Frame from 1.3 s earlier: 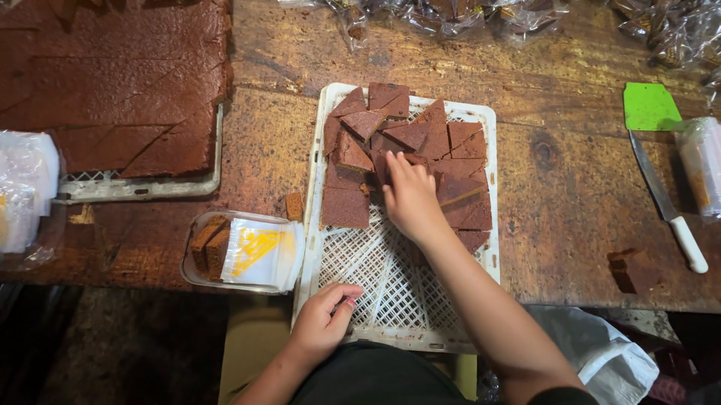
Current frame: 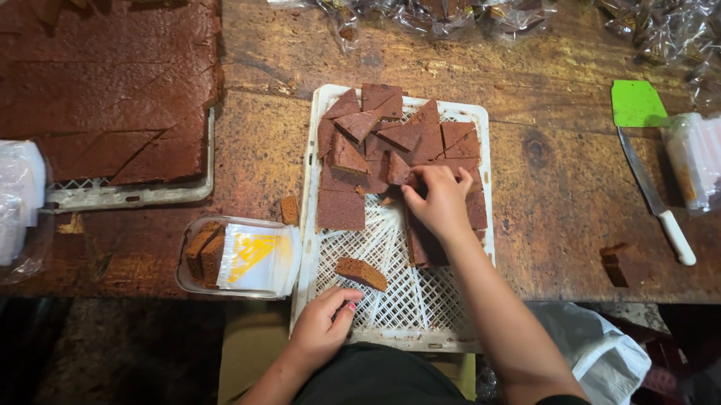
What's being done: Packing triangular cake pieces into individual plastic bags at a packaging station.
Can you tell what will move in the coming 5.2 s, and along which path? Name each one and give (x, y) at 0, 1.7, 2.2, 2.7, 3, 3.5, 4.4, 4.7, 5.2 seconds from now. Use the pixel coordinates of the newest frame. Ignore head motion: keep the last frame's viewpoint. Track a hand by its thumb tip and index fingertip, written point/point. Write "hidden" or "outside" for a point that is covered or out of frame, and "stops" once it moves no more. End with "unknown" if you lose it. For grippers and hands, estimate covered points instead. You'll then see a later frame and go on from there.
flat triangular cake piece: (398, 170) (367, 246) stops
thick cake wedge: hidden (441, 309) (447, 298) (435, 284) (428, 306) stops
square brown cake piece: hidden (431, 176) (431, 176) (431, 176) (431, 176) (431, 176) (428, 178) (431, 178) (471, 188)
right hand: (401, 190)/(411, 174) (441, 256)/(438, 237) (389, 319)/(385, 304) (377, 299)/(372, 289) (438, 243)/(436, 226) (471, 169)/(475, 166) (429, 189)/(435, 175) (435, 190)/(433, 181) (483, 184)/(480, 164)

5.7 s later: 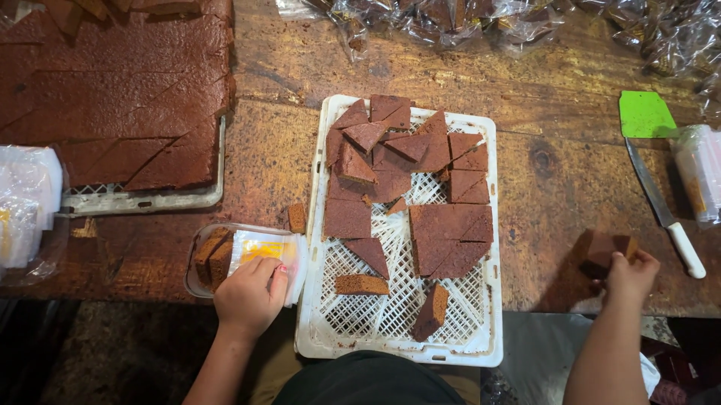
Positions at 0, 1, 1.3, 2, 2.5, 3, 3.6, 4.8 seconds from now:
square brown cake piece: (608, 252) (584, 225) stops
large square cake piece: (434, 222) (434, 222) (434, 222) (424, 229) (423, 204) (589, 225) hidden (418, 280)
right hand: (619, 251)/(638, 251) (540, 243)/(561, 233) (495, 223)/(509, 203) (435, 232)/(428, 222) (439, 199)/(439, 186) (617, 229)/(620, 224) (543, 217)/(545, 212) (414, 236)/(419, 216)

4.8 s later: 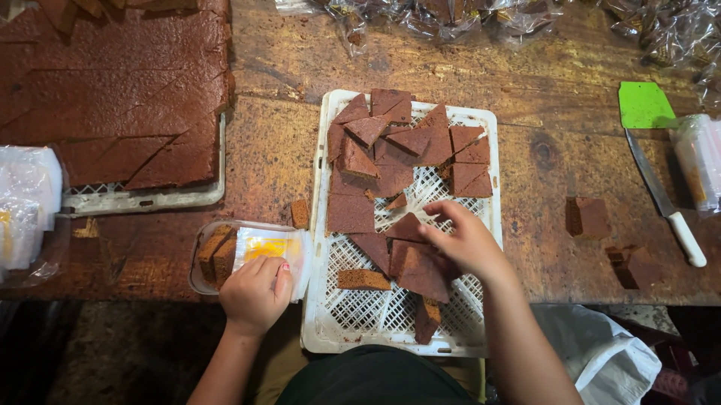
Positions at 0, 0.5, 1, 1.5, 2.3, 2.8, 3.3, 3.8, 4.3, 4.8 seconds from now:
split brown cake block: (394, 180) (392, 181) (463, 183) (554, 240) stops
thick triangular cake piece: (358, 160) (358, 160) (358, 160) (358, 160) (358, 160) (358, 160) (358, 160) (384, 169) hidden hidden
right hand: (418, 230)/(423, 210) (401, 206)/(396, 166) (452, 202)/(474, 178) (537, 262)/(547, 268) (546, 268)/(544, 268) (545, 262)/(551, 261) (412, 181)/(410, 180) (372, 192)/(379, 160) (359, 192)/(363, 174) (399, 179)/(410, 170)

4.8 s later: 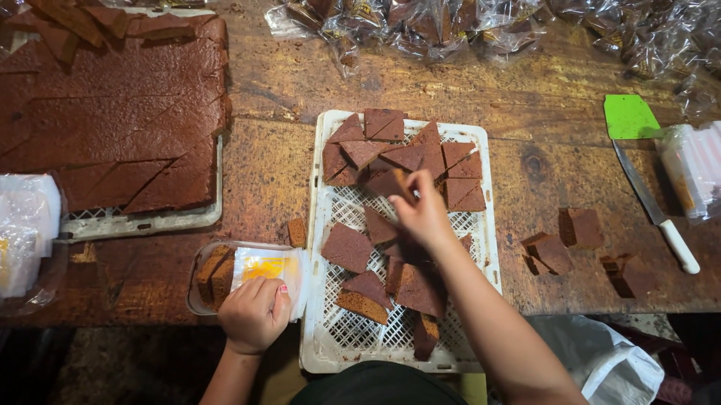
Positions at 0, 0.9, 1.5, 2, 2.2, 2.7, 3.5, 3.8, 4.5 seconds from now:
square pair of cake triangles: (347, 247) (356, 247) (363, 231) (438, 195) (546, 187) (534, 204) stops
right hand: (393, 198)/(404, 189) (372, 256)/(367, 239) (368, 239)/(369, 206) (433, 217)/(460, 166) (530, 196)/(569, 173) (560, 216)/(567, 216) (546, 282)/(556, 286) (553, 274)/(574, 274) (412, 203)/(418, 182)

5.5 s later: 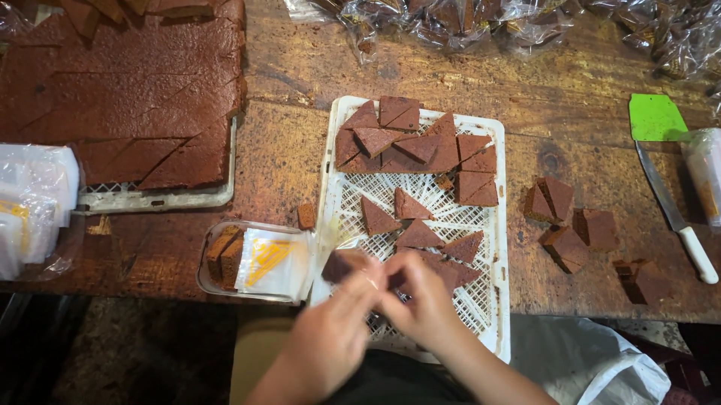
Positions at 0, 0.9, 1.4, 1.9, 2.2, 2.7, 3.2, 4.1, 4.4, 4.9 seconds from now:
square brown cake piece: (597, 230) (638, 234) (657, 236) (667, 244) stops
square pair of cake triangles: (550, 200) (570, 201) (621, 211) (627, 218) stops
triangular cake piece: (471, 183) (471, 183) (471, 183) (483, 164) (479, 178) (479, 178) (479, 178) (447, 196) (463, 181) (388, 286)
triangular cake piece: hidden (483, 197) (483, 197) (464, 184) (456, 202) stops
clear plastic bag with yellow print: hidden hidden hidden hidden hidden hidden (274, 253) (273, 254) (276, 257) (338, 251)
left hand: (358, 317)/(384, 283) (289, 275)/(304, 264) (291, 273)/(305, 265) (293, 272)/(307, 264) (293, 273)/(306, 264) (292, 275)/(306, 266) (290, 275)/(304, 268) (302, 281)/(302, 275) (299, 287)/(320, 254) (363, 297)/(388, 265)
right hand: (371, 291)/(387, 278) (556, 212)/(573, 191) (609, 222)/(620, 202) (471, 189)/(472, 192) (554, 225)/(559, 225) (613, 292)/(626, 306) (607, 284)/(650, 285) (468, 204)/(456, 183) (464, 192)/(479, 157) (384, 296)/(381, 281)

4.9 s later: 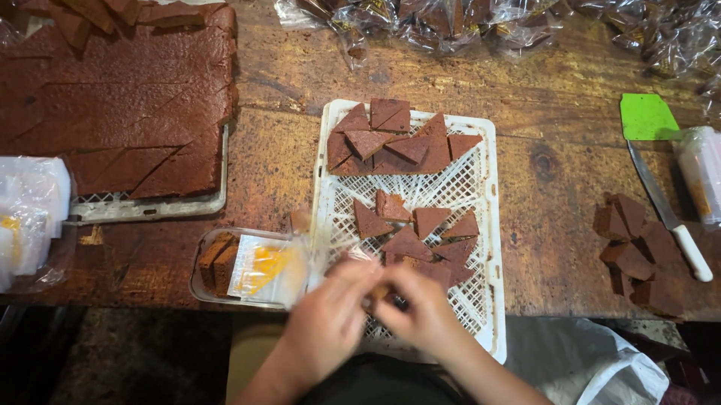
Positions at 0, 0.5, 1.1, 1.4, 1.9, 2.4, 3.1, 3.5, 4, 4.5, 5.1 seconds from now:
large square cake piece: (424, 281) (424, 281) (424, 281) (424, 281) (424, 281) (420, 276) (415, 268) (433, 243) hidden hidden hidden
triangular cake piece: (429, 220) (427, 221) (346, 289) (349, 295) hidden hidden hidden hidden hidden hidden hidden
triangular cake piece: (406, 243) (406, 243) (406, 243) (406, 243) (397, 240) (338, 269) hidden hidden hidden hidden hidden
triangular cake piece: hidden hidden hidden hidden hidden hidden hidden (418, 251) (412, 239) (412, 239) (356, 286)
clear plastic bag with yellow print: hidden (268, 263) (329, 274) (356, 288) hidden hidden hidden hidden hidden hidden hidden
clear plastic bag with yellow print: hidden hidden hidden (262, 269) (264, 265) (332, 264) hidden hidden hidden hidden hidden
clear plastic bag with yellow print: hidden hidden hidden hidden hidden (264, 266) (268, 265) (267, 266) (331, 280) hidden hidden
clear plastic bag with yellow print: hidden hidden hidden hidden hidden hidden hidden hidden (262, 266) (267, 267) (334, 280)
left hand: (352, 302)/(377, 270) (304, 297)/(294, 288) (322, 294)/(338, 246) (362, 345)/(395, 323) (291, 296)/(297, 286) (347, 316)/(377, 283) (298, 296)/(300, 298) (288, 302)/(290, 300) (329, 309)/(346, 263) (282, 310)/(290, 299) (329, 296)/(346, 248)
right hand: (374, 301)/(371, 285) (421, 228)/(437, 193) (369, 301)/(342, 276) (383, 305)/(367, 305) (413, 255)/(413, 249) (361, 291)/(371, 276) (421, 275)/(426, 256) (446, 234)/(456, 227) (401, 327)/(358, 293) (466, 231)/(462, 206) (409, 314)/(364, 287)

